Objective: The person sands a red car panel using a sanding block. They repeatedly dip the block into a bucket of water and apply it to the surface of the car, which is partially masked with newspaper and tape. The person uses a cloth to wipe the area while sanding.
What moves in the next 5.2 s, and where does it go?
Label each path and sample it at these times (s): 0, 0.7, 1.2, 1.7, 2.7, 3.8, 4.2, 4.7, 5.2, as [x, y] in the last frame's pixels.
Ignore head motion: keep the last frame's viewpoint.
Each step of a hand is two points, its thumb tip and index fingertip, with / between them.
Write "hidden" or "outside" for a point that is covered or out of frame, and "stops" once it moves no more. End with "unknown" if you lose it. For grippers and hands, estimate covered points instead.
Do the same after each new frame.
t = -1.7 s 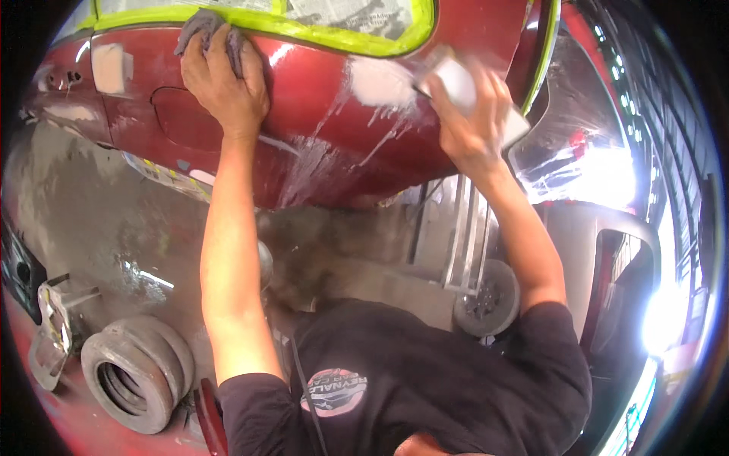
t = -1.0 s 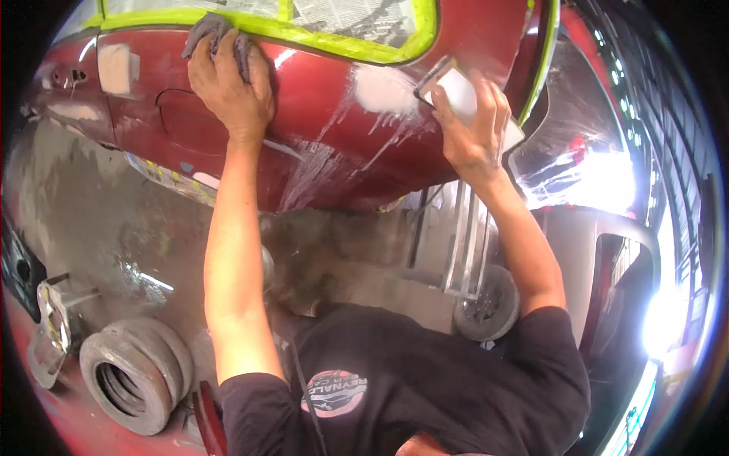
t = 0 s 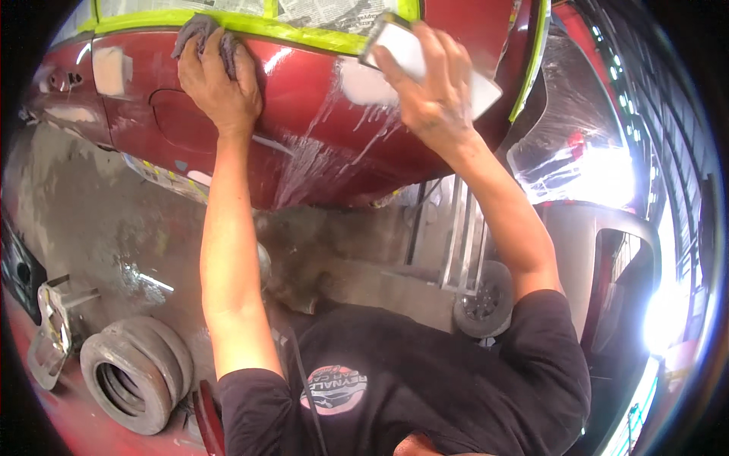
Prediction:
white sanding block with sandpaper: [431, 66] [429, 66] [439, 73] [467, 97] [427, 241] [409, 240] [400, 242] [406, 244] [375, 221]
gray-purple cloth: [205, 39] [208, 37] [204, 39] [209, 35] [253, 58] [337, 72] [335, 83] [286, 113] [317, 223]
left hand: [243, 46]/[222, 29] [247, 45]/[226, 29] [243, 44]/[224, 27] [245, 40]/[226, 24] [301, 72]/[268, 49] [336, 107]/[365, 59] [339, 121]/[381, 77] [307, 144]/[315, 106] [334, 212]/[337, 176]
right hand: [409, 81]/[387, 54] [409, 82]/[384, 54] [420, 90]/[403, 65] [438, 96]/[423, 70] [411, 255]/[414, 235] [405, 253]/[401, 232] [396, 253]/[392, 232] [409, 243]/[406, 219] [404, 194]/[368, 185]

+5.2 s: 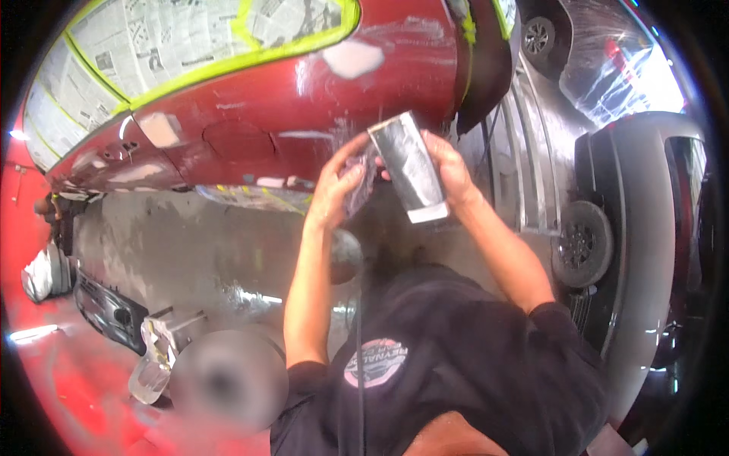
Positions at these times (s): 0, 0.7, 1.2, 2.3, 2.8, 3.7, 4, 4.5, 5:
white sanding block with sandpaper: [408, 166] [379, 187] [369, 188] [313, 81] [338, 76] [343, 68] [334, 70] [316, 69] [292, 76]
gray-purple cloth: [360, 182] [368, 161] [335, 155] [459, 41] [451, 48] [456, 54] [452, 51] [463, 56] [456, 52]
left hand: [366, 167]/[369, 141] [375, 193]/[359, 149] [381, 208]/[332, 160] [337, 100]/[348, 63] [365, 96]/[380, 59] [361, 92]/[383, 59] [354, 91]/[376, 57] [335, 91]/[357, 58] [326, 95]/[346, 61]
right hand: [423, 134]/[392, 138] [385, 159]/[366, 161] [357, 155]/[335, 143] [435, 49]/[455, 26] [433, 49]/[456, 27] [443, 54]/[465, 35] stops

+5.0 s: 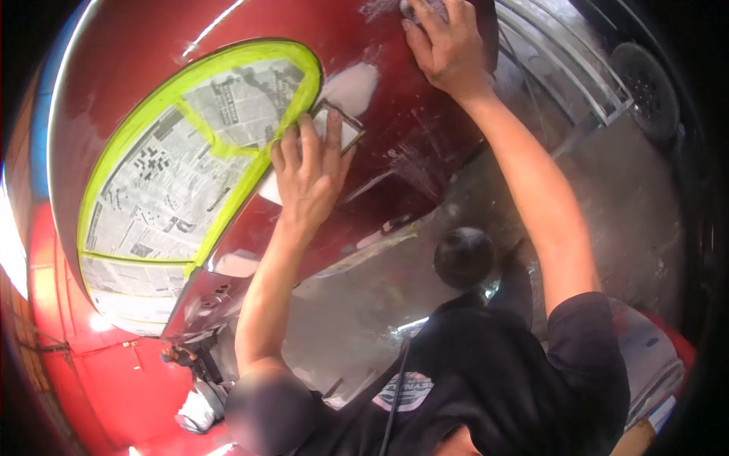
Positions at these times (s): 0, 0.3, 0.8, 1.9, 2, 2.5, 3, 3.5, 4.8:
white sanding block with sandpaper: [310, 154] [328, 132] [311, 162] [309, 149] [313, 153] [347, 115] [338, 118] [310, 155] [312, 161]
left hand: [354, 144]/[342, 103] [366, 133]/[355, 91] [356, 147]/[345, 112] [352, 138]/[340, 98] [352, 136]/[339, 97] [385, 107]/[376, 64] [381, 120]/[373, 74] [347, 146]/[333, 109] [360, 134]/[345, 97]

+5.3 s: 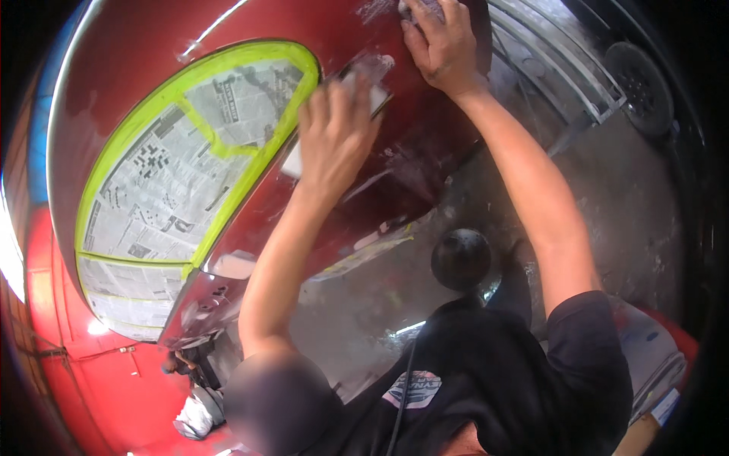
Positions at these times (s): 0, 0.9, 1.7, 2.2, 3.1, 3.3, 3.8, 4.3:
white sanding block with sandpaper: [335, 125] [339, 106] [345, 104] [319, 132] [317, 144] [354, 96] [325, 129] [310, 150]
left hand: [371, 119]/[364, 74] [373, 110]/[365, 65] [380, 107]/[373, 61] [359, 128]/[350, 88] [359, 131]/[348, 90] [389, 99]/[387, 53] [363, 126]/[353, 85] [350, 137]/[340, 94]

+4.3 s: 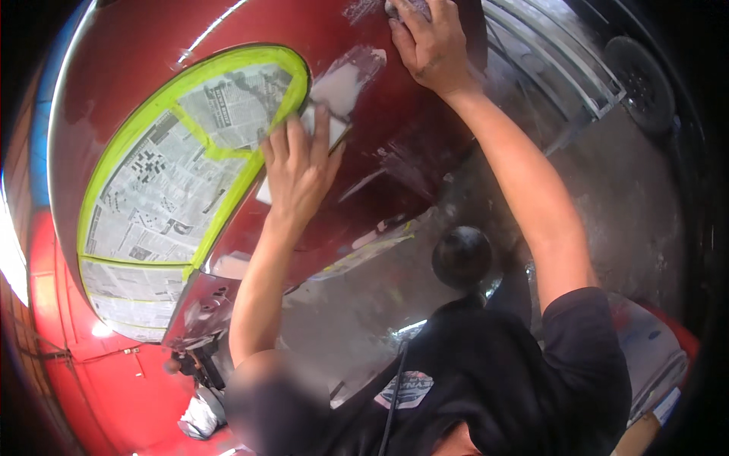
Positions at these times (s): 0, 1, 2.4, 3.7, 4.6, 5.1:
white sanding block with sandpaper: [302, 155] [346, 96] [299, 160] [308, 168] [306, 165] [318, 148]
left hand: [342, 139]/[328, 98] [382, 100]/[377, 50] [343, 142]/[332, 103] [349, 152]/[348, 122] [342, 150]/[341, 120] [360, 132]/[361, 102]

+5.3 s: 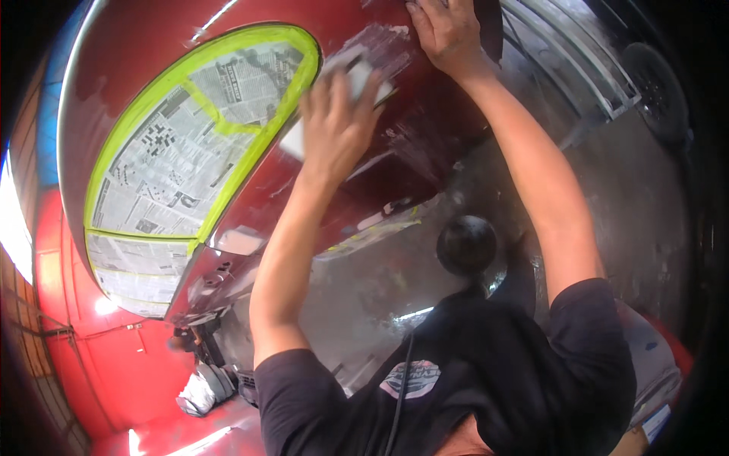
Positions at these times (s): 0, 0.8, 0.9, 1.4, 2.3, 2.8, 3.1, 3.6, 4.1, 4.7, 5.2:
white sanding block with sandpaper: [336, 111] [331, 99] [312, 125] [309, 133] [311, 145] [321, 134] [304, 154] [308, 149] [322, 136] [352, 99] [370, 319]
gray-purple cloth: hidden [417, 1] outside outside hidden hidden hidden hidden hidden hidden [325, 90]
left hand: [373, 110]/[375, 75] [367, 101]/[367, 62] [355, 115]/[354, 78] [349, 124]/[351, 88] [352, 131]/[352, 98] [364, 119]/[366, 87] [346, 134]/[346, 105] [345, 133]/[346, 104] [365, 125]/[369, 95] [391, 98]/[396, 62] [371, 302]/[354, 293]

